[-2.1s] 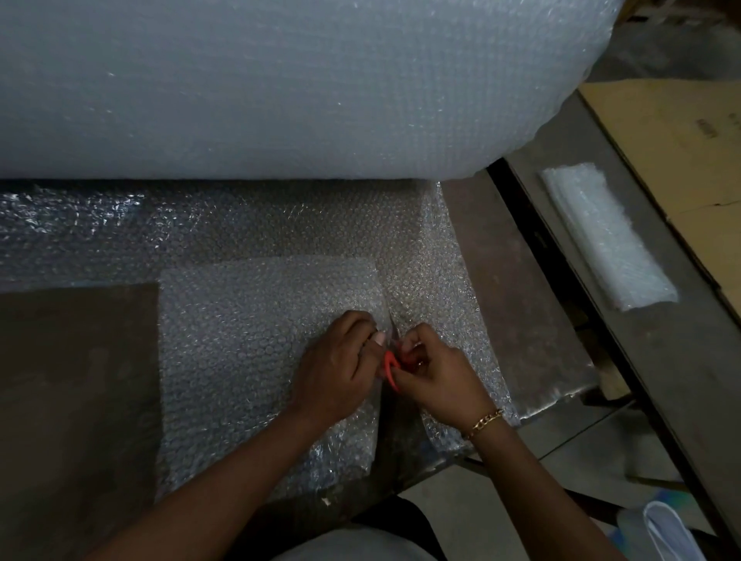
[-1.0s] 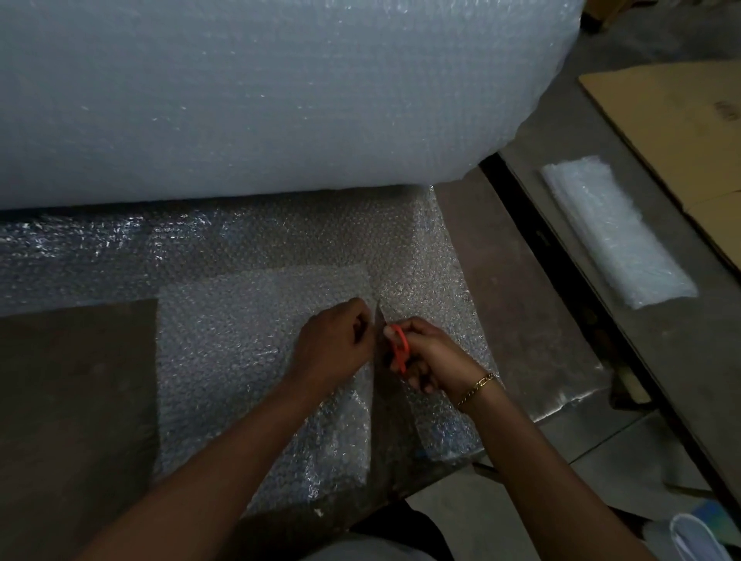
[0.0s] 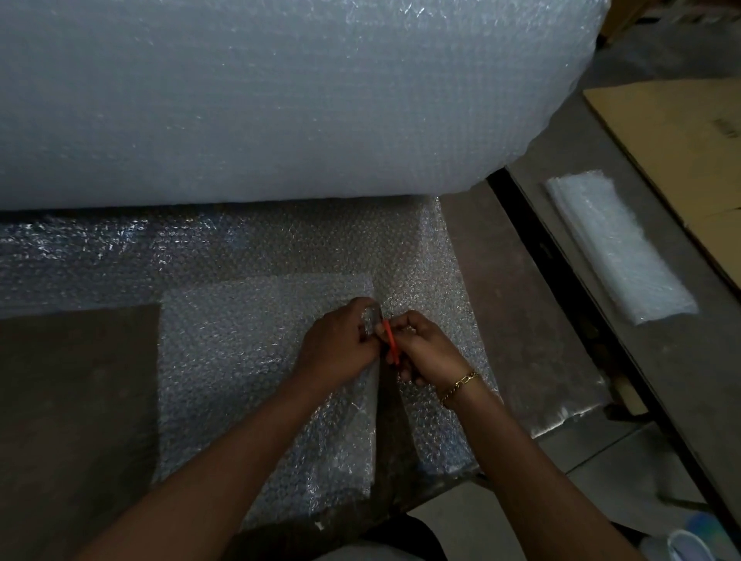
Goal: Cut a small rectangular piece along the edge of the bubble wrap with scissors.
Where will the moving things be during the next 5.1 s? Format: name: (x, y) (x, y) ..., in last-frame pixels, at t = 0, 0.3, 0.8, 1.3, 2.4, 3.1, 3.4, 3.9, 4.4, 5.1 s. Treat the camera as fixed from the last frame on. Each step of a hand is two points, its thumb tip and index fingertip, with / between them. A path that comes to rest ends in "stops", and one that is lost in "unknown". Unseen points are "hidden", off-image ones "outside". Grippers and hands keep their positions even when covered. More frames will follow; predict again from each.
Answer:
red-handled scissors: (389, 335) (390, 335) (387, 328) (387, 329) (385, 319) (382, 320) (383, 321) (381, 314) stops
left hand: (382, 332)/(378, 293) (377, 335)/(377, 294) (375, 338)/(370, 286) (374, 340)/(370, 287) (374, 340)/(374, 285) (374, 338)/(368, 282) (374, 339)/(368, 283) (375, 339)/(372, 284) (373, 338)/(365, 275) (373, 339)/(368, 276)
right hand: (377, 326)/(386, 332) (383, 330)/(387, 332) (379, 317)/(384, 325) (380, 318)/(383, 326) (374, 302)/(384, 315) (374, 314)/(384, 315) (375, 314)/(385, 315) (370, 305)/(383, 310) (366, 298)/(382, 308) (366, 297)/(383, 310)

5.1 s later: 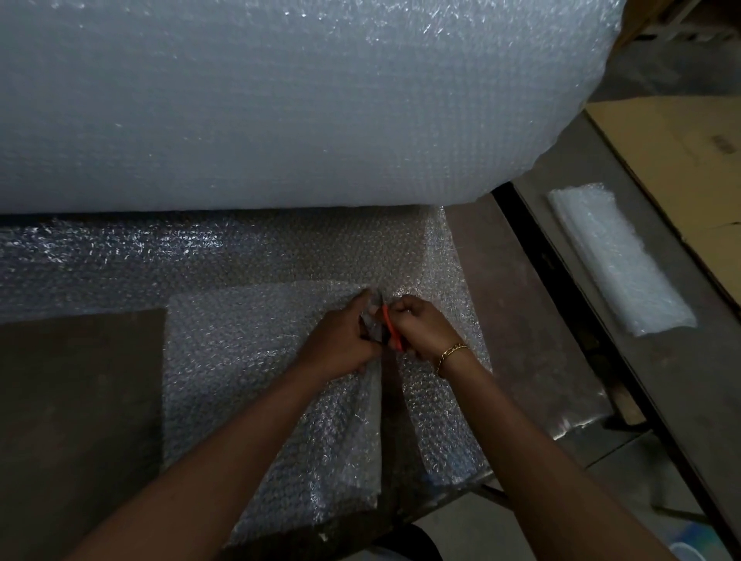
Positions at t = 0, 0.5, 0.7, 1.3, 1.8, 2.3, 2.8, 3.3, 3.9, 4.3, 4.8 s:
red-handled scissors: (390, 323) (388, 313) (389, 314) (407, 334) (420, 358) (420, 345) (444, 278) (436, 277) (422, 276) (423, 280) (417, 277)
rectangular bubble wrap piece: (272, 403) (273, 402) (274, 402) (273, 404) (289, 413) (294, 405) (276, 403) (273, 401) (273, 401) (273, 401) (279, 408)
left hand: (378, 348)/(373, 284) (378, 348)/(376, 286) (376, 348)/(377, 286) (382, 344)/(364, 278) (409, 320)/(404, 340) (407, 303)/(409, 321) (399, 316)/(373, 288) (382, 302)/(372, 303) (378, 298)/(376, 298) (378, 296)/(375, 295) (384, 294)/(367, 284)
right hand: (372, 305)/(388, 319) (370, 298)/(388, 310) (371, 305)/(390, 310) (386, 316)/(397, 333) (411, 367)/(416, 337) (424, 353)/(422, 323) (441, 282)/(436, 277) (432, 271)/(428, 276) (418, 271)/(420, 283) (422, 270)/(412, 289) (419, 272)/(410, 282)

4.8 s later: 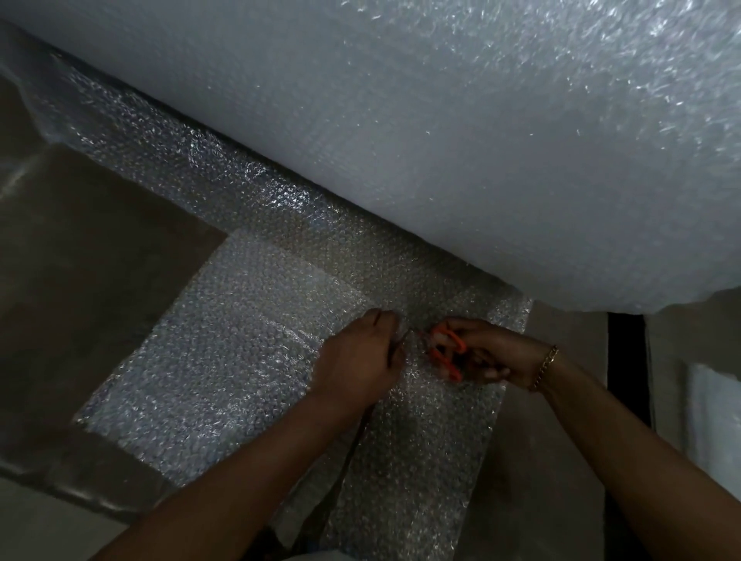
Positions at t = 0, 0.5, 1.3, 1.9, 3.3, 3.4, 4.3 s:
red-handled scissors: (441, 347) (443, 343) (447, 344) (440, 340) (435, 335) (436, 334) (428, 328)
right hand: (441, 343)/(436, 348) (436, 339)/(435, 341) (434, 346)/(435, 344) (421, 328)/(432, 339) (419, 332)/(424, 333) (423, 334)/(424, 332) (410, 319)/(416, 325)

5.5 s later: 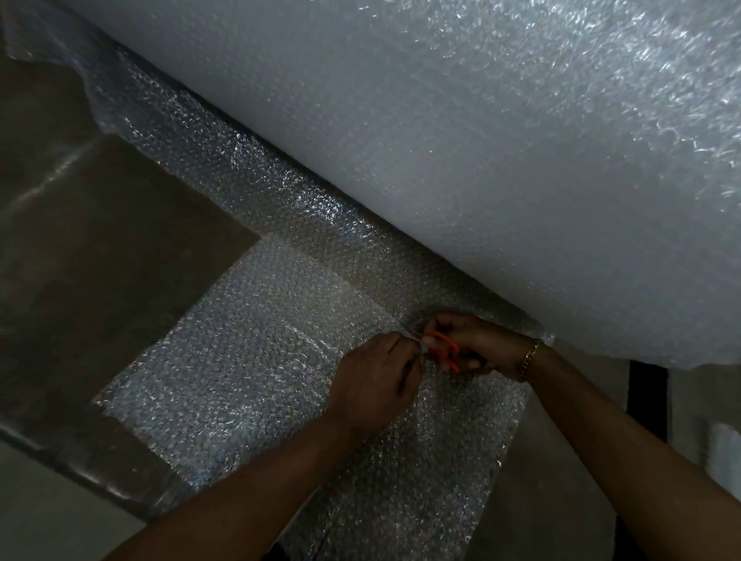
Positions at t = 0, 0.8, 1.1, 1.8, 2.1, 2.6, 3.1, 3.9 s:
red-handled scissors: (439, 348) (433, 342) (431, 342) (426, 335) (427, 336) (436, 339) (445, 366) (432, 338)
left hand: (417, 359)/(417, 354) (417, 360)/(415, 355) (417, 359)/(415, 354) (417, 361)/(414, 355) (418, 360)/(416, 353) (409, 350)/(404, 347) (389, 334)/(382, 332) (399, 344)/(355, 309)
right hand: (420, 336)/(426, 344) (415, 332)/(421, 342) (415, 333)/(421, 340) (407, 327)/(416, 333) (412, 333)/(417, 334) (420, 324)/(425, 335) (435, 357)/(429, 358) (417, 324)/(417, 330)

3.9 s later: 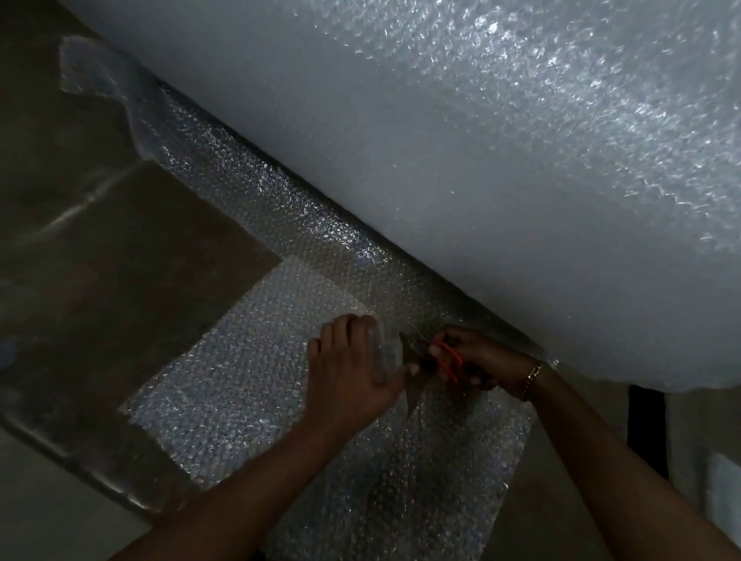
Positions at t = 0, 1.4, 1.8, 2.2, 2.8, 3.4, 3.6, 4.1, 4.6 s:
red-handled scissors: (443, 359) (433, 353) (431, 351) (432, 353) (428, 347) (428, 349) (429, 349) (424, 343) (421, 343)
left hand: (412, 363)/(371, 328) (390, 356)/(387, 351) (391, 357)/(386, 351) (391, 360)/(385, 354) (390, 360)/(385, 354) (390, 360)/(385, 347) stops
right hand: (430, 344)/(429, 351) (416, 342)/(417, 352) (416, 345)/(420, 351) (417, 348)/(420, 351) (411, 337)/(415, 346) (411, 342)/(416, 346) (417, 353)/(419, 348) (407, 339)/(412, 341) (405, 340)/(412, 344)

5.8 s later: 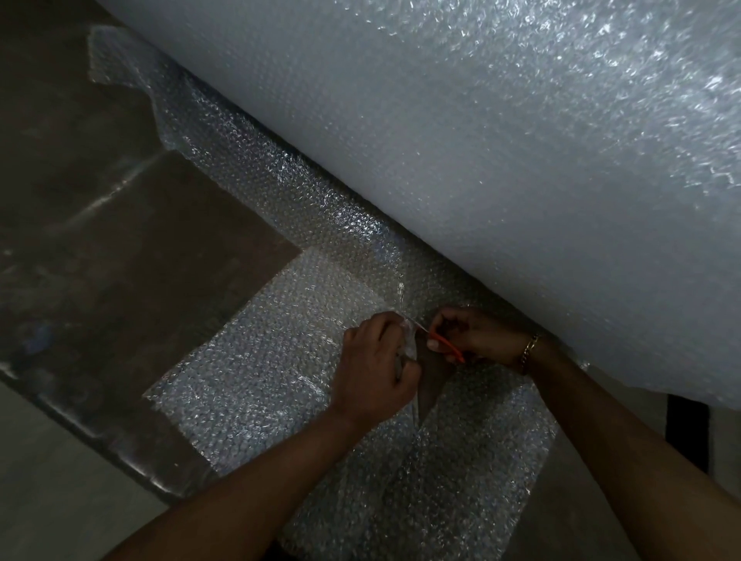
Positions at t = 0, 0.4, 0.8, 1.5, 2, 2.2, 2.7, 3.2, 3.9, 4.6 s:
red-handled scissors: (439, 340) (436, 336) (435, 335) (436, 334) (434, 335) (432, 332) (430, 333) (424, 326) (418, 322) (413, 318)
right hand: (429, 345)/(430, 339) (420, 332)/(426, 334) (419, 332)/(425, 335) (417, 331)/(425, 333) (423, 339)/(428, 334) (415, 331)/(421, 332) (416, 336)/(421, 331) (408, 326)/(419, 325) (403, 322)/(413, 323) (393, 322)/(407, 319)

